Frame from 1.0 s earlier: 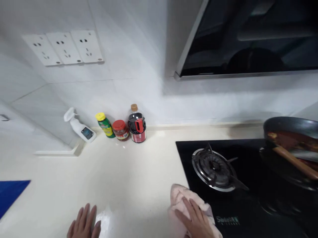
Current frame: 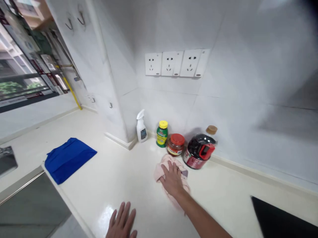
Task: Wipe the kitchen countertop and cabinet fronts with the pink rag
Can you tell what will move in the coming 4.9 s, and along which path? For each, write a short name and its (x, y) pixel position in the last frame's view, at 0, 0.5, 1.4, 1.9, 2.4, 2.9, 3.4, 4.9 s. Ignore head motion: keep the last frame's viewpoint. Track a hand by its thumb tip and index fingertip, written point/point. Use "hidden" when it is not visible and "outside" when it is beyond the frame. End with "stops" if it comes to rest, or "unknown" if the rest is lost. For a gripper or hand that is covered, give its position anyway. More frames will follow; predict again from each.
pink rag: (170, 176) (126, 175) (209, 217) (103, 195) outside outside (155, 212) (201, 206)
left hand: (132, 228)/(136, 211) (131, 229)/(134, 213) (130, 229)/(133, 213) (83, 213)/(87, 199) (99, 208)/(102, 197) (105, 199)/(104, 189) (104, 199)/(105, 191) (104, 200)/(105, 192)
right hand: (163, 177)/(163, 165) (115, 185)/(116, 172) (194, 214)/(200, 204) (89, 212)/(91, 199) outside outside (141, 224)/(146, 204) (190, 193)/(199, 186)

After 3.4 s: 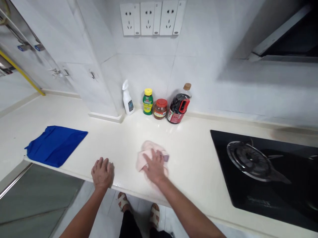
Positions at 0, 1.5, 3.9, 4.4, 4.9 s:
pink rag: (152, 159) (181, 145) hidden (192, 202) (270, 231)
right hand: (144, 169)/(145, 156) (174, 140)/(179, 135) unknown

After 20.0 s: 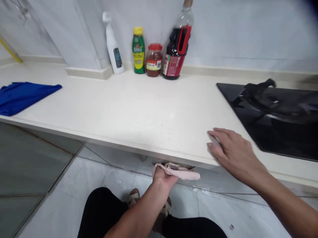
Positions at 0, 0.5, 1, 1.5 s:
pink rag: (176, 172) (143, 168) (93, 137) (197, 155)
left hand: (165, 159)/(167, 154) (134, 155)/(138, 154) (112, 140)/(108, 130) (232, 183)/(230, 146)
right hand: (210, 145)/(206, 137) (208, 143)/(203, 135) (206, 142)/(202, 134) (225, 132)/(210, 130)

